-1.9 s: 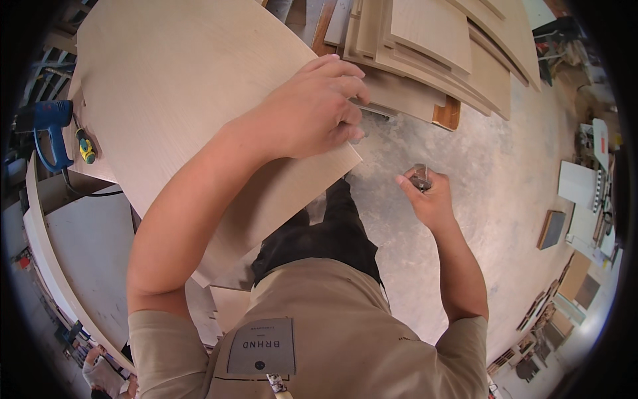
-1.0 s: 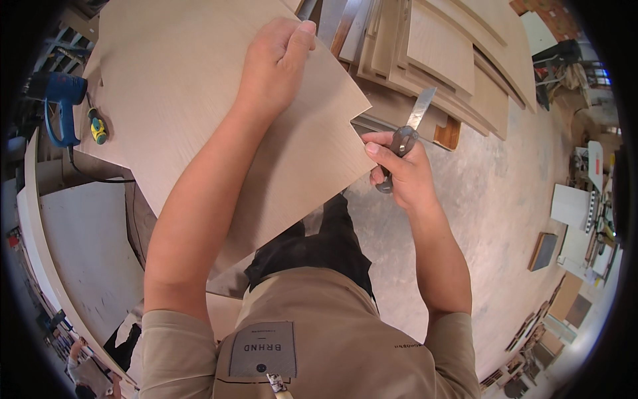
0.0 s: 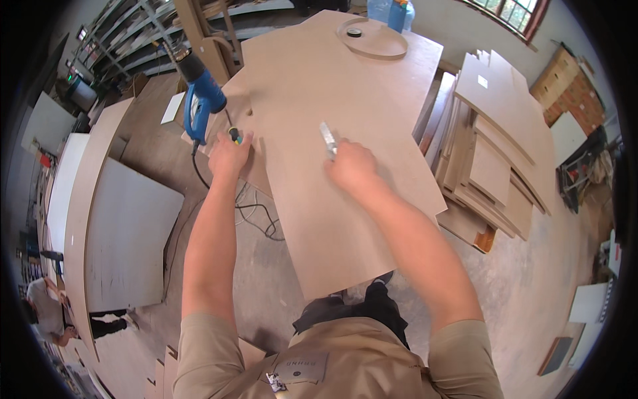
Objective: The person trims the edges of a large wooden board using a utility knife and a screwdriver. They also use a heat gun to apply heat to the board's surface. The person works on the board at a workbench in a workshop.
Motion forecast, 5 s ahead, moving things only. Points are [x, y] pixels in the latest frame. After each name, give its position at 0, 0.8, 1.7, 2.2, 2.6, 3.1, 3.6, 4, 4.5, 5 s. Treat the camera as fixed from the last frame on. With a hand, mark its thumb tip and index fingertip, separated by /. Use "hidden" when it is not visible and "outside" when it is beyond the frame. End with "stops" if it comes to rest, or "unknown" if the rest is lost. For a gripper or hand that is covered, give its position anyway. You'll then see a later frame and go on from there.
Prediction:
screwdriver with green, black and yellow handle: [232, 130] [207, 203] outside outside outside outside outside outside [268, 380] [359, 357]
left hand: [249, 136]/[224, 138] [221, 225]/[214, 209] outside outside outside outside outside outside [278, 387]/[275, 381] [326, 382]/[321, 377]
right hand: [331, 162]/[343, 155] outside [345, 349]/[329, 343] unknown

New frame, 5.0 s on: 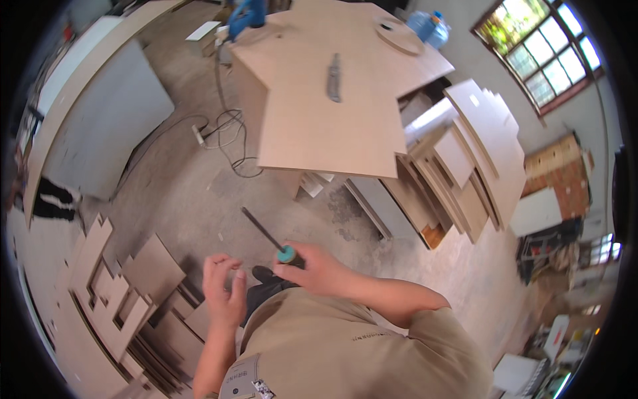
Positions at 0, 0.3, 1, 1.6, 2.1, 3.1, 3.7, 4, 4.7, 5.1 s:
screwdriver with green, black and yellow handle: [285, 253] [400, 232] [394, 213] [391, 191] [376, 184] [367, 190] [376, 191] [376, 195] [383, 188] [386, 185]
left hand: [241, 271]/[238, 262] [301, 172]/[302, 160] [409, 135]/[404, 132] [402, 145]/[388, 140] [383, 148]/[401, 141] [385, 165]/[385, 141] [382, 147]/[398, 139] [377, 152]/[398, 148] stops
right hand: [281, 270]/[280, 264] [388, 238]/[389, 238] [386, 210]/[389, 212] [384, 184]/[385, 187] [373, 177]/[376, 180] [368, 188]/[372, 186] [381, 192]/[386, 193] [383, 199]/[387, 197] [395, 197]/[397, 196] [397, 193]/[399, 195]

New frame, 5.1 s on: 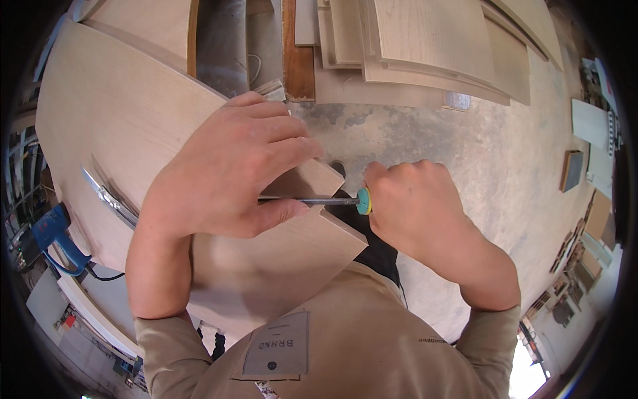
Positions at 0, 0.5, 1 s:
screwdriver with green, black and yellow handle: [358, 201] [362, 186] [345, 191]
left hand: [292, 201]/[309, 156] [297, 204]/[307, 154] [293, 125]/[259, 126]
right hand: [384, 196]/[389, 193] [382, 189]/[383, 183] [336, 190]/[335, 186]

